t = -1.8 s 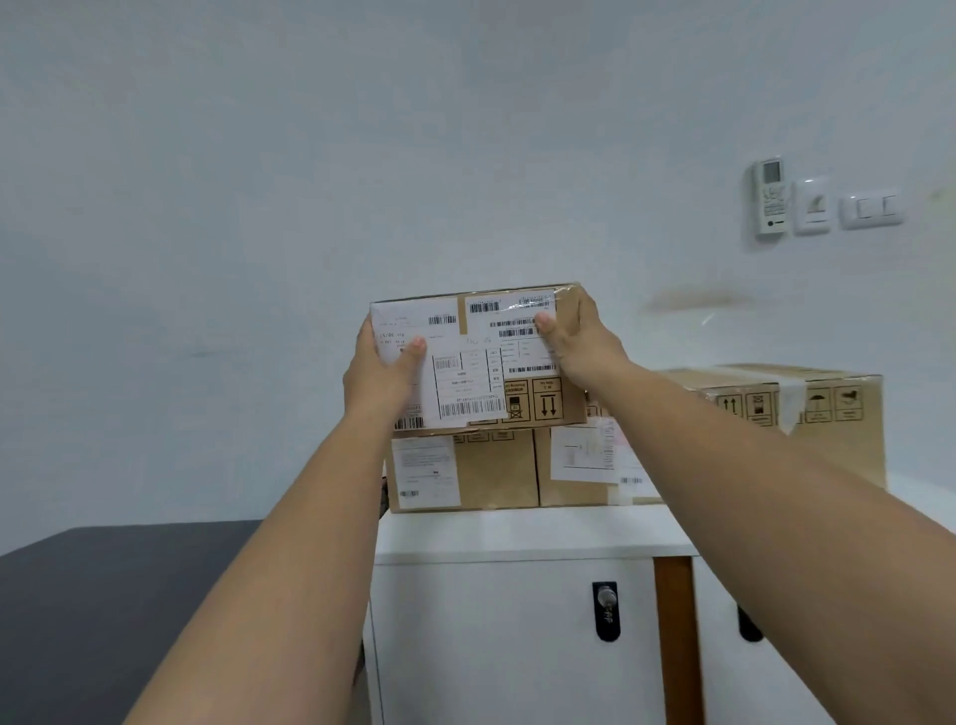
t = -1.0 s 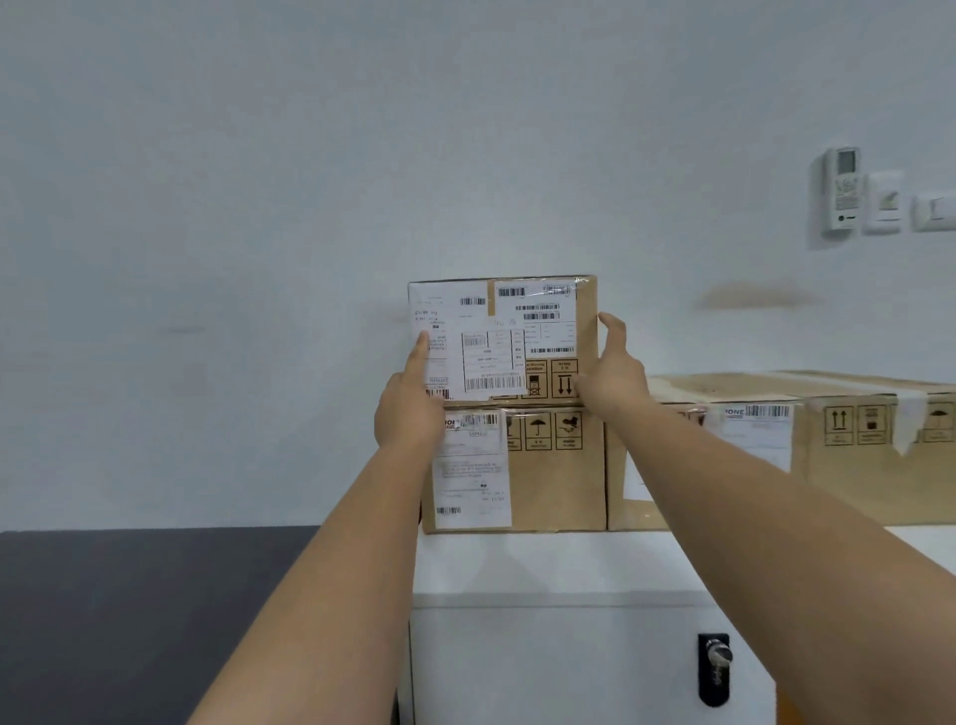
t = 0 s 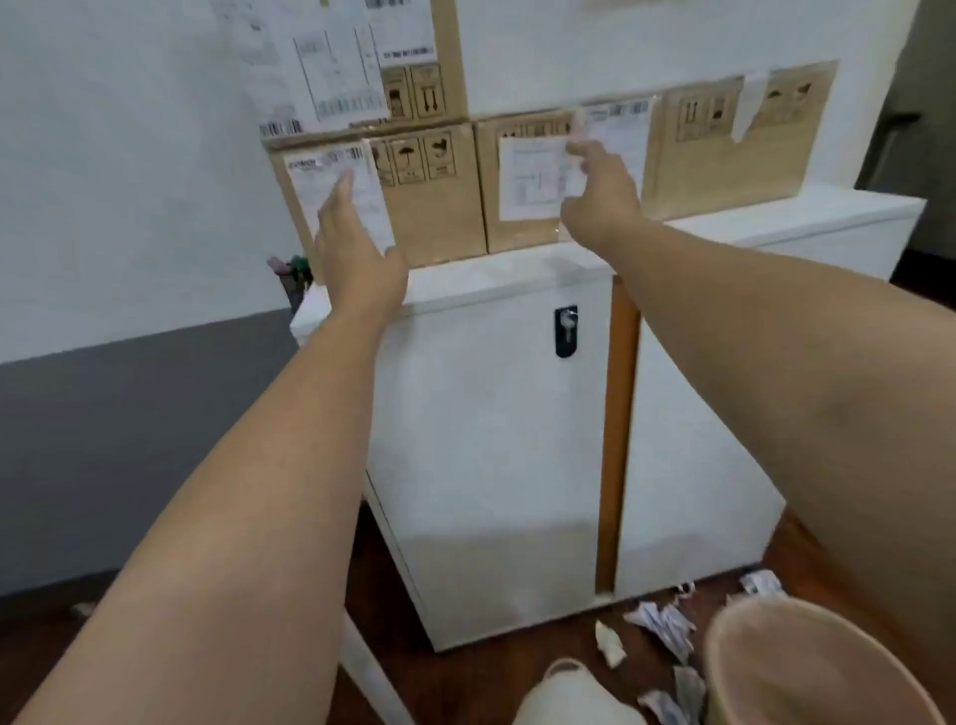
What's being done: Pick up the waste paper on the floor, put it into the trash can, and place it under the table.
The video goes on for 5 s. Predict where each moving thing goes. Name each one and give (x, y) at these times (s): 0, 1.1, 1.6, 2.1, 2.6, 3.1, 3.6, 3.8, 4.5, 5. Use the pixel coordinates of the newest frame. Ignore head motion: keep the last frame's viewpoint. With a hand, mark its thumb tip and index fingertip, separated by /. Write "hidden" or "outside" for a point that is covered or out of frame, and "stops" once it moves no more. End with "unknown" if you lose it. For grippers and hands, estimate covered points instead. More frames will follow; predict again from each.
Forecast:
long crumpled white paper: (672, 700) (672, 700) (672, 700) (646, 703) (798, 658) outside stops
crumpled white paper: (662, 625) (662, 625) (662, 625) (662, 625) (662, 625) (662, 625) (662, 625) (662, 625) (671, 655) (718, 584)
small pale green paper wad: (609, 644) (609, 644) (609, 644) (609, 644) (609, 644) (609, 644) (609, 644) (609, 644) (614, 663) (675, 599)
left hand: (383, 253)/(344, 175) outside outside outside outside/(810, 697) (705, 702)/(694, 662) (627, 673)/(635, 654) (624, 685)/(635, 660) (635, 699)/(621, 677) (689, 606)/(674, 596)

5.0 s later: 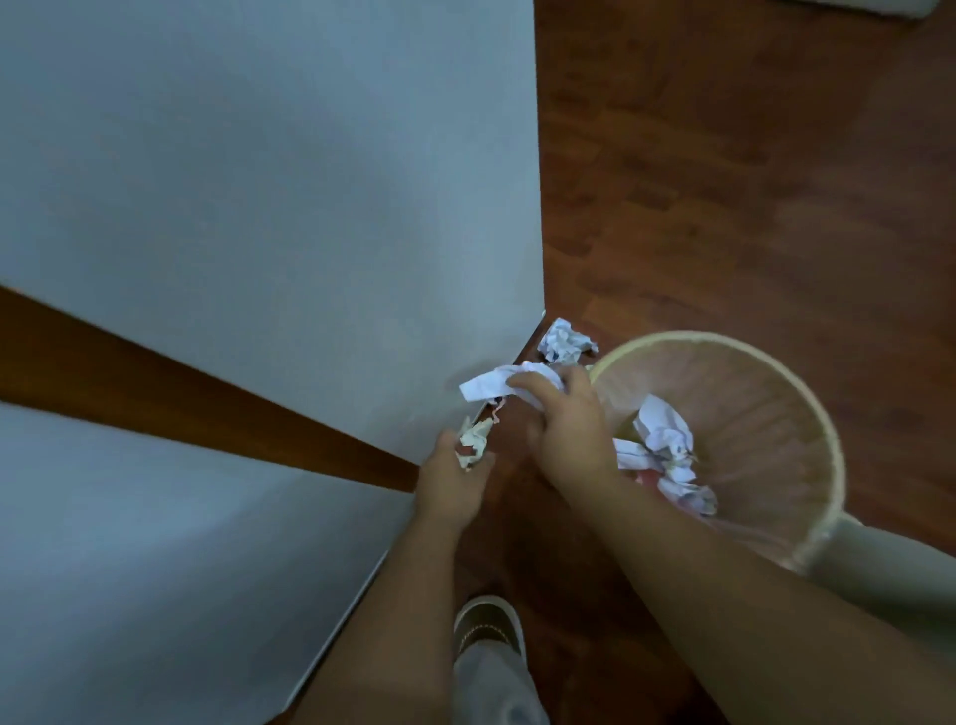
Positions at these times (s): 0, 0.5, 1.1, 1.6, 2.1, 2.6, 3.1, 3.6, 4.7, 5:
yellow trash can with pink liner: (717, 445) (717, 445) (742, 408) (803, 330) stops
crumpled white paper: (508, 383) (815, 335) stops
small pale green paper wad: (475, 438) (598, 397) (731, 358) (731, 358) (731, 358) (731, 358) (731, 358) hidden hidden hidden
crumpled pale green paper: (574, 422) (574, 422) (574, 422) (574, 422) (574, 422) (574, 422) (573, 420) (709, 266) (738, 337) (738, 337)
large crumpled pale green paper: (599, 371) (599, 371) (599, 371) (599, 371) (599, 371) (599, 371) (619, 412) (816, 279) (811, 330) (811, 330)
left hand: (490, 454)/(470, 453) (670, 431)/(620, 410) (686, 430)/(639, 397) (747, 337)/(696, 304) (611, 368)/(615, 366) (599, 437)/(588, 385) (566, 407)/(568, 401) (715, 248)/(710, 209) (535, 419)/(528, 389) (532, 427)/(507, 397)
right hand: (533, 416)/(511, 380) (801, 445)/(824, 396) (901, 396)/(889, 376) (923, 303)/outside (666, 346)/(633, 321) (604, 374)/(594, 355) (632, 419)/(622, 418) (828, 305)/(818, 282) (558, 360)/(549, 323) (558, 384)/(544, 358)

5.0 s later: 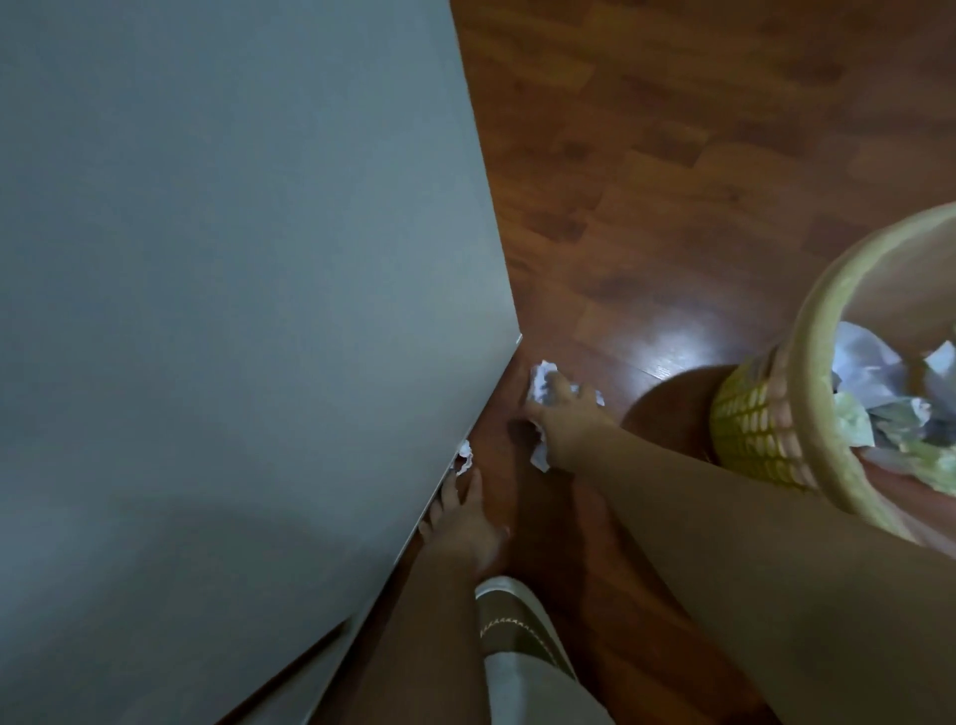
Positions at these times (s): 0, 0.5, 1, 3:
yellow trash can with pink liner: (851, 381) (851, 381) (851, 381) outside
crumpled white paper ball: (547, 404) (576, 403) outside outside
thin white paper scrap: (463, 456) (487, 431) outside hidden
left hand: (506, 521)/(471, 467) (520, 504)/(513, 453) outside outside
right hand: (540, 458)/(520, 413) (585, 458)/(543, 407) outside outside

